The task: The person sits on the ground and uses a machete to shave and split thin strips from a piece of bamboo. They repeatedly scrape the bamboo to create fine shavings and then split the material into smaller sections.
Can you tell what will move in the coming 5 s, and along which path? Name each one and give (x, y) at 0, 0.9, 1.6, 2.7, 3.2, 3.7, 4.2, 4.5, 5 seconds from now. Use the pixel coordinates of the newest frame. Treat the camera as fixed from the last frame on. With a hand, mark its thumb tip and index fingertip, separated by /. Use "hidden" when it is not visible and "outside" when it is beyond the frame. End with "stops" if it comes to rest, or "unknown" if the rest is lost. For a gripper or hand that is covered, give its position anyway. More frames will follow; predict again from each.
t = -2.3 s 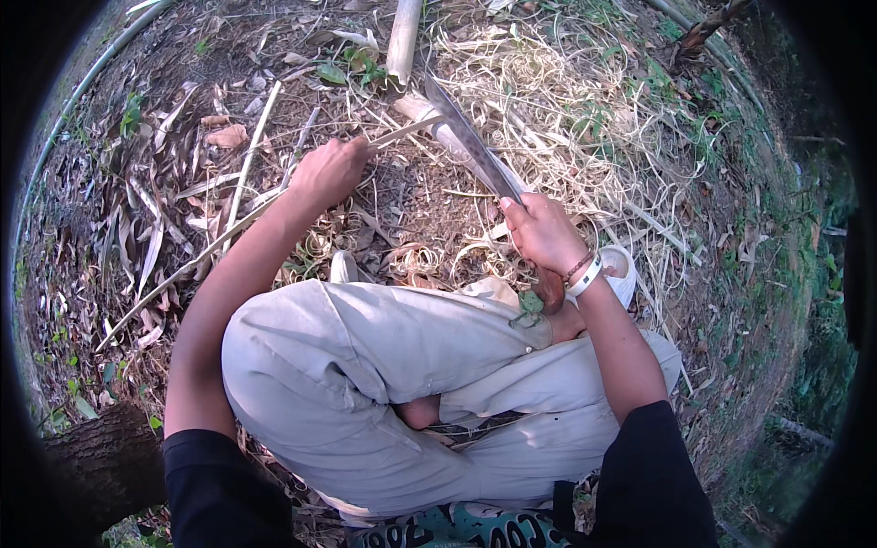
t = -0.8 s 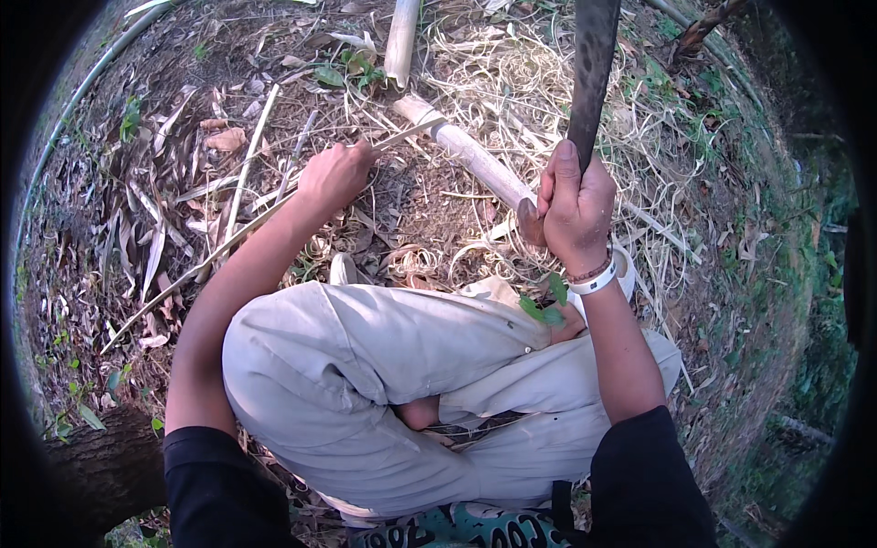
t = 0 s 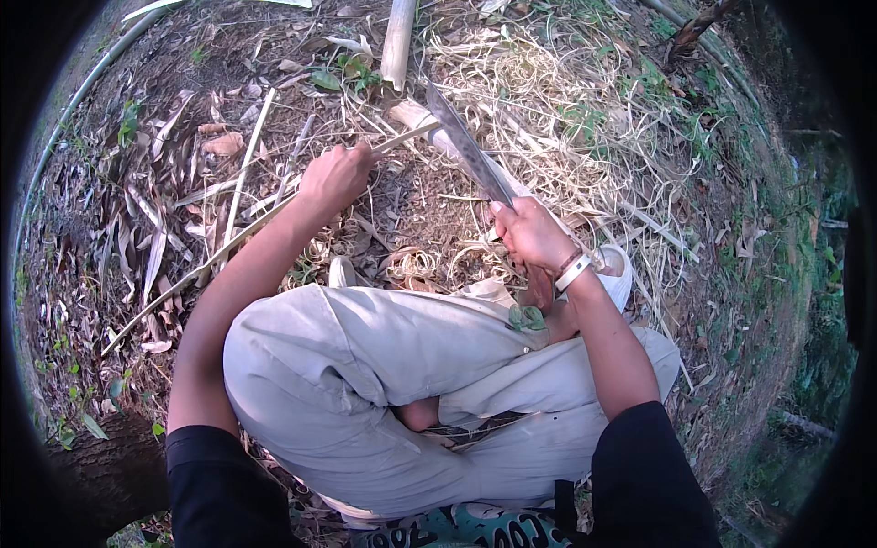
machete with wooden handle: (485, 175) (484, 173) (485, 172) (626, 154) (668, 172) (701, 179) (550, 155) (562, 176) (704, 154)
long thin bamboo strip: (274, 211) (271, 206) (280, 206) (311, 185) (392, 201) (409, 340) (508, 242) (533, 238) (612, 195)
left hand: (377, 152)/(355, 160) (380, 149)/(355, 161) (371, 154)/(361, 153) (535, 171)/(507, 166) (344, 266)/(319, 158) (402, 366)/(405, 357) (545, 206)/(551, 210) (571, 199)/(578, 206) (672, 168)/(669, 166)
right hand: (498, 200)/(506, 226) (502, 206)/(513, 216) (508, 212)/(514, 216) (624, 177)/(587, 192) (664, 183)/(647, 174) (676, 183)/(669, 180) (590, 235)/(584, 251) (597, 231)/(599, 247) (694, 214)/(668, 228)

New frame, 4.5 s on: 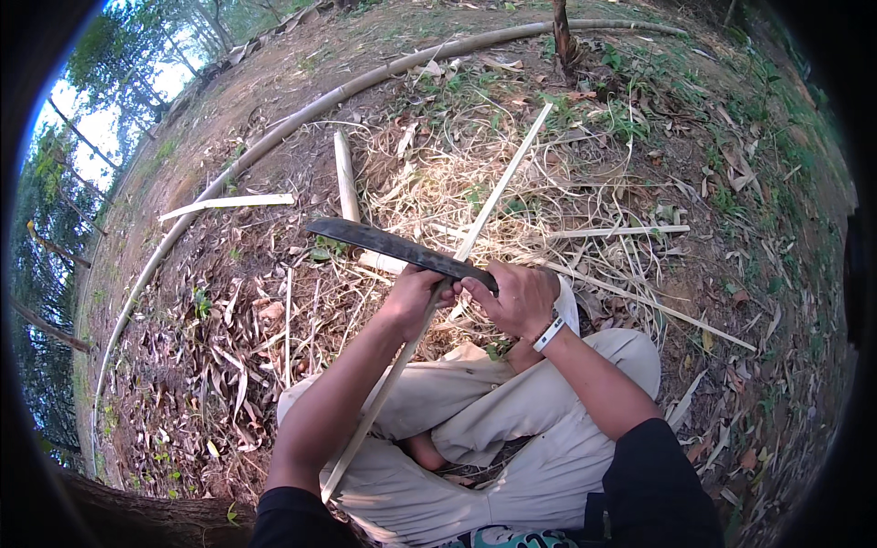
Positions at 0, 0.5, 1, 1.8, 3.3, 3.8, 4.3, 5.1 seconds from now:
machete with wooden handle: (428, 259) (535, 160) (400, 314) (404, 328) (400, 330) (432, 271) (385, 341) (388, 332)
long thin bamboo strip: (433, 304) (468, 249) (417, 315) (384, 327) (351, 346) (350, 375) (336, 368) (334, 373)
left hand: (447, 268)/(456, 269) (507, 196)/(510, 195) (416, 323)/(423, 330) (385, 347)/(391, 362) (352, 400)/(358, 417) (343, 430)/(350, 448) (331, 450)/(338, 467) (337, 450)/(344, 468)
right hand: (466, 278)/(497, 285) (552, 210)/(558, 234) (440, 333)/(472, 326) (446, 345)/(479, 336) (442, 355)/(476, 344) (455, 311)/(488, 309) (436, 338)/(464, 320) (434, 355)/(466, 343)

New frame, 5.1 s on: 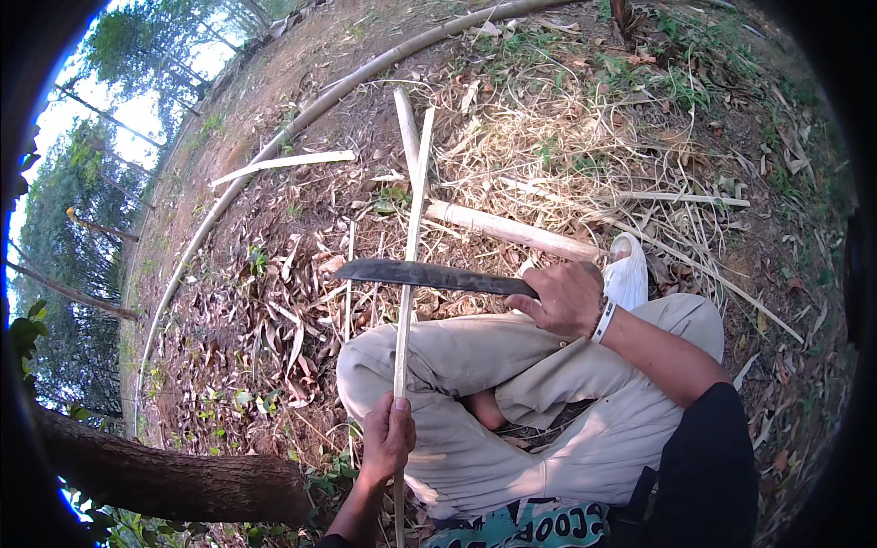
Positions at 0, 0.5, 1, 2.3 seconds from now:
machete with wooden handle: (463, 281) (484, 260) (490, 245) (570, 134)
long thin bamboo strip: (404, 322) (414, 339) (416, 341) (411, 325)
left hand: (401, 403)/(405, 422) (401, 423)/(409, 439) (402, 437)/(407, 456) (402, 338)/(420, 353)
right hand: (510, 306)/(542, 296) (522, 280)/(549, 273) (526, 277)/(557, 271) (587, 190)/(588, 207)

